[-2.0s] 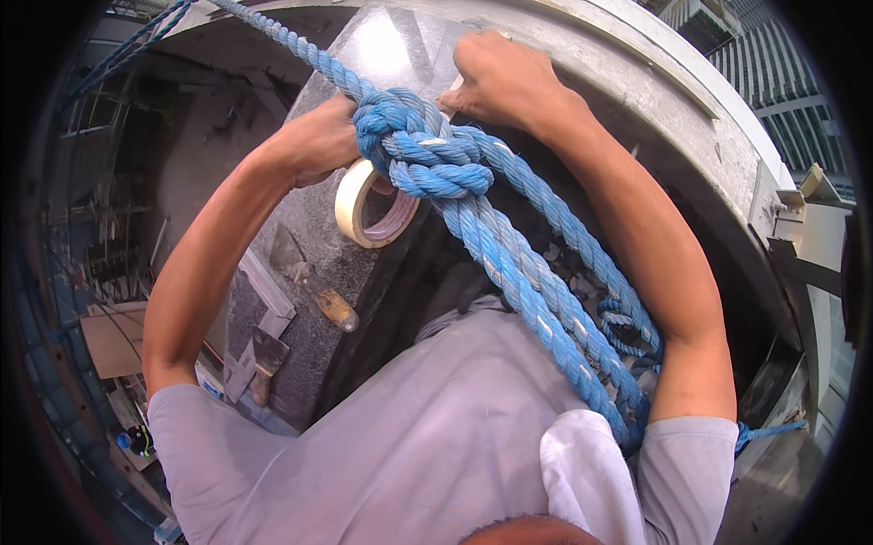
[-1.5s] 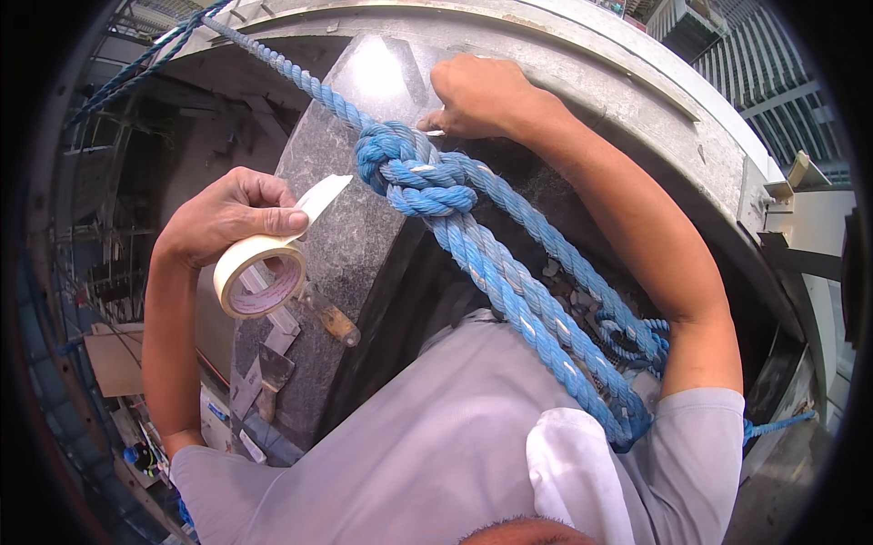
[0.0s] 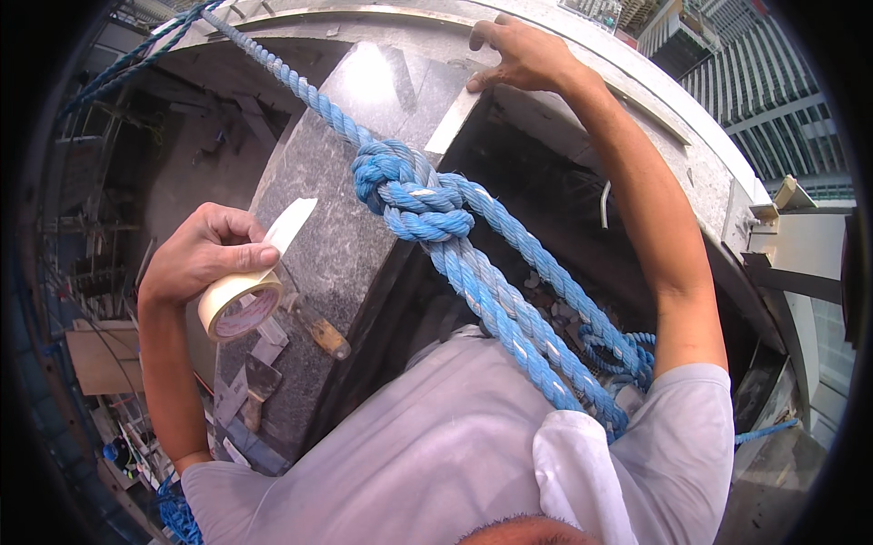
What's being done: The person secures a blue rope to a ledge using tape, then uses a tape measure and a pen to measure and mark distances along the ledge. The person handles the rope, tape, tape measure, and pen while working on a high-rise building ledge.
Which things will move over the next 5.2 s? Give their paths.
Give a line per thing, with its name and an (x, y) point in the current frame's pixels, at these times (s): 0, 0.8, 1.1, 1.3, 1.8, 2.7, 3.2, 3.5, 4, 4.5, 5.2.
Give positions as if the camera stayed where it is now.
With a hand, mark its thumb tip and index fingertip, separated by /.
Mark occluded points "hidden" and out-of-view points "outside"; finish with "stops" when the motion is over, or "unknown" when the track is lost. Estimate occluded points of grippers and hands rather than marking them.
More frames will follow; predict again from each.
masking tape roll: (240, 305) (239, 323) (245, 314) (245, 294) (306, 308) outside outside outside outside (673, 544) (673, 544)
yellow tape measure: hidden hidden hidden hidden hidden hidden hidden outside outside outside (623, 535)
left hand: (275, 257)/(267, 264) (264, 273)/(258, 279) (254, 261)/(253, 271) (237, 234)/(247, 236) (308, 281)/(320, 242) unknown
right hand: (472, 77)/(480, 42) (474, 71)/(487, 69) (465, 64)/(489, 66) (462, 47)/(479, 45) (273, 203)/(286, 143) unknown

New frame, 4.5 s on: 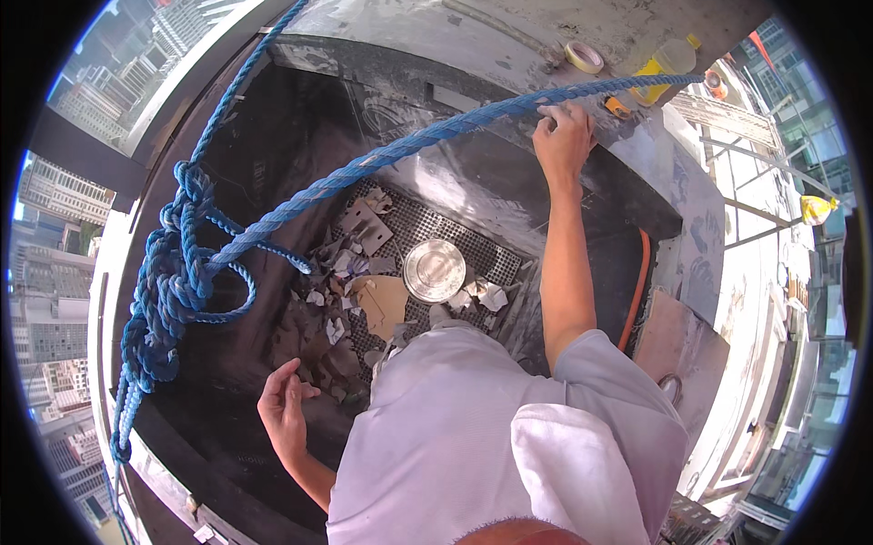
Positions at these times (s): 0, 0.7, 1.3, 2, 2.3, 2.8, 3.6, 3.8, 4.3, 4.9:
yellow tape measure: (617, 106) (504, 180) (358, 290) (195, 443) (191, 464) (211, 456) (258, 489) (257, 478) (302, 482) (340, 476)
left hand: (293, 376)/(295, 363) (307, 388)/(302, 366) (276, 391)/(266, 363) (198, 444)/(181, 414) (192, 456)/(188, 448) (210, 445)/(209, 444) (259, 480)/(248, 473) (259, 471)/(246, 468) (297, 477)/(293, 471) (321, 473)/(324, 462)
right hand: (558, 120)/(555, 109) (607, 94)/(634, 84) (339, 268)/(340, 272) (169, 452)/(182, 432) (125, 419)/(123, 411) unknown

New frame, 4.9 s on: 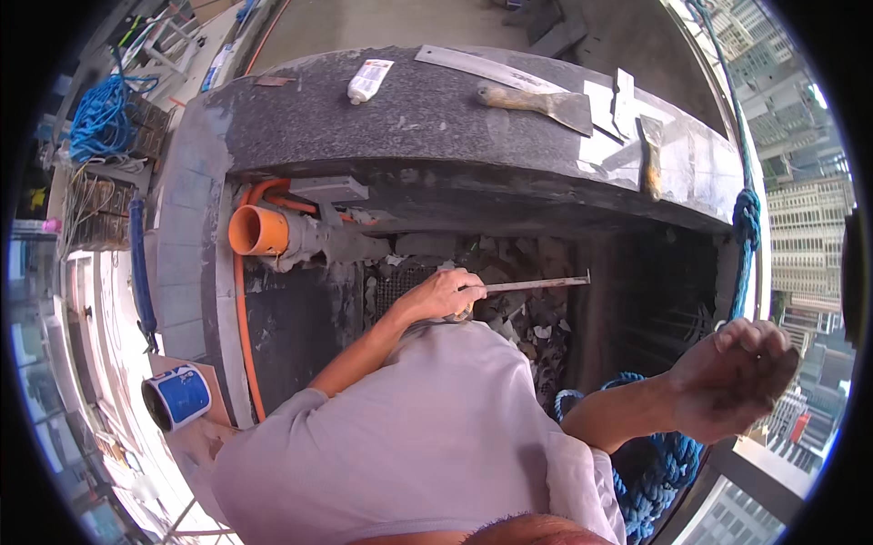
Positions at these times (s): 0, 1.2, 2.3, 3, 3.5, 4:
yellow tape measure: (458, 302) (454, 298) (607, 293) (552, 283) (559, 276) (540, 265)
black pencil: hidden (605, 238) (714, 451) (706, 486) stops
left hand: (481, 291)/(481, 292) (475, 284)/(474, 285) (631, 268)/(631, 288) (582, 276)/(573, 289) (587, 271)/(581, 283) (569, 258)/(563, 269)
right hand: (745, 392)/(761, 356) (598, 267)/(597, 258) (706, 426)/(695, 402) (701, 478)/(698, 468) (694, 482)/(687, 475) (693, 478)/(684, 474)

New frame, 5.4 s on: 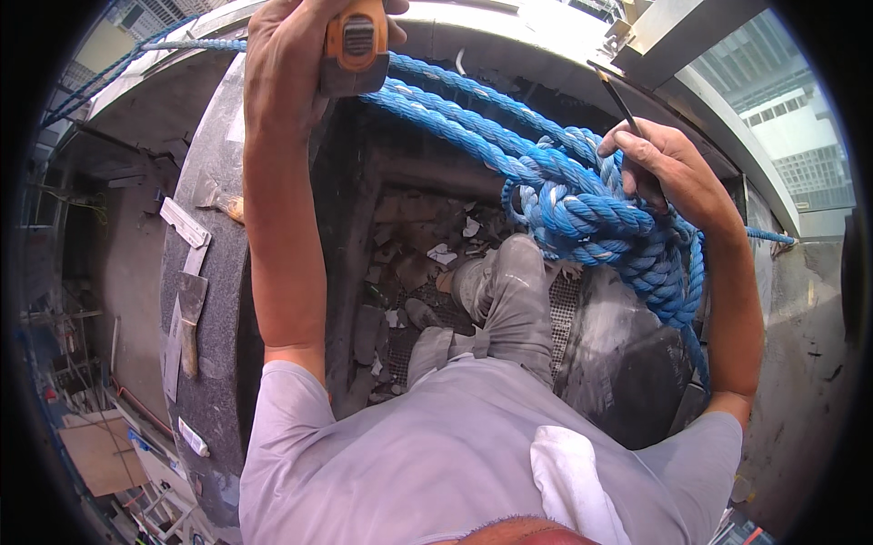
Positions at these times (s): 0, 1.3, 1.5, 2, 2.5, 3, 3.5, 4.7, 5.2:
yellow tape measure: (355, 48) (324, 42) (369, 54) (466, 80) (494, 103) (512, 69) (452, 108) (428, 151) (436, 144)
black pencil: (626, 116) (521, 21) (520, 21) (509, 14) outside (509, 18) (443, 66) outside (527, 3)
knotted blue rope: (607, 218) (622, 197) stops
left hand: outside (317, 13)/(331, 27) (372, 20)/(383, 40) (473, 45)/(481, 71) (494, 77)/(489, 95) (488, 24)/(478, 45) (323, 194)/(327, 197) (437, 116)/(444, 131) (443, 106)/(450, 123)
right hand: (625, 129)/(613, 148) (523, 27)/(533, 49) (522, 26)/(532, 47) (508, 19)/(508, 45) outside/(521, 9) (489, 23)/(482, 35) (441, 64)/(444, 84) (527, 2)/(524, 16) (525, 12)/(524, 27)

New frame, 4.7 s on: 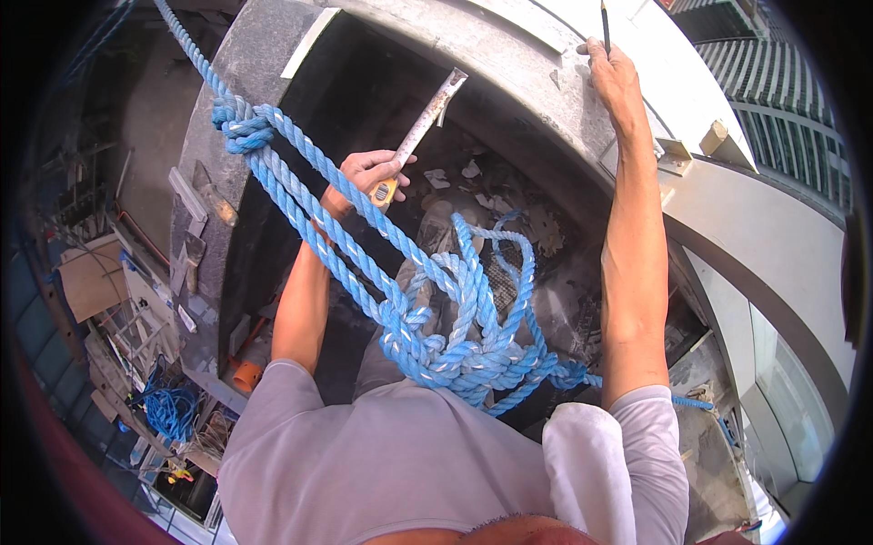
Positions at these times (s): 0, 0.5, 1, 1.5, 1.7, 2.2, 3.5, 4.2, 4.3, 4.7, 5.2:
yellow tape measure: (381, 191) (389, 186) (407, 156) stops
black pencil: (606, 30) (598, 34) (594, 35) (581, 37) (580, 38) (582, 44) (508, 162) (501, 134) (501, 134) (500, 121) (495, 116)
left hand: (400, 160)/(411, 164) (411, 149)/(420, 157) (431, 122)/(439, 133) (429, 125)/(439, 133) (422, 120)/(434, 131) (420, 118)/(433, 127) (427, 114)/(437, 126) stops
right hand: (589, 41)/(581, 50) (585, 48)/(578, 58) (582, 47)/(582, 62) (564, 45)/(582, 58) (569, 46)/(583, 55) (574, 46)/(585, 56) (504, 183)/(503, 158) (496, 130)/(487, 116) (492, 130)/(486, 117) (482, 113)/(482, 100) (474, 107)/(475, 96)

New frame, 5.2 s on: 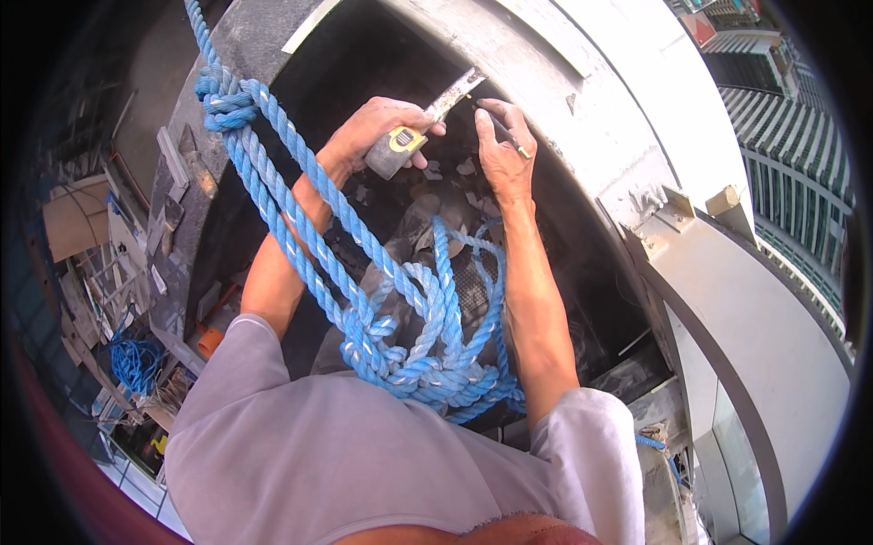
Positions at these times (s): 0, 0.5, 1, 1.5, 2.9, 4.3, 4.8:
yellow tape measure: (394, 151) (394, 151) (392, 155) hidden (262, 279) (367, 88) (401, 35)
black pencil: (501, 128) (500, 127) (505, 128) (489, 218) (549, 4) hidden hidden
left hand: (428, 118)/(436, 129) (429, 117)/(438, 129) (423, 120)/(432, 135) (349, 205)/(358, 213) (247, 251)/(265, 234) (402, 34)/(389, 57) outside
right hand: (481, 114)/(484, 103) (481, 115)/(484, 104) (490, 118)/(490, 107) (472, 208)/(466, 199) (539, 14)/outside outside outside

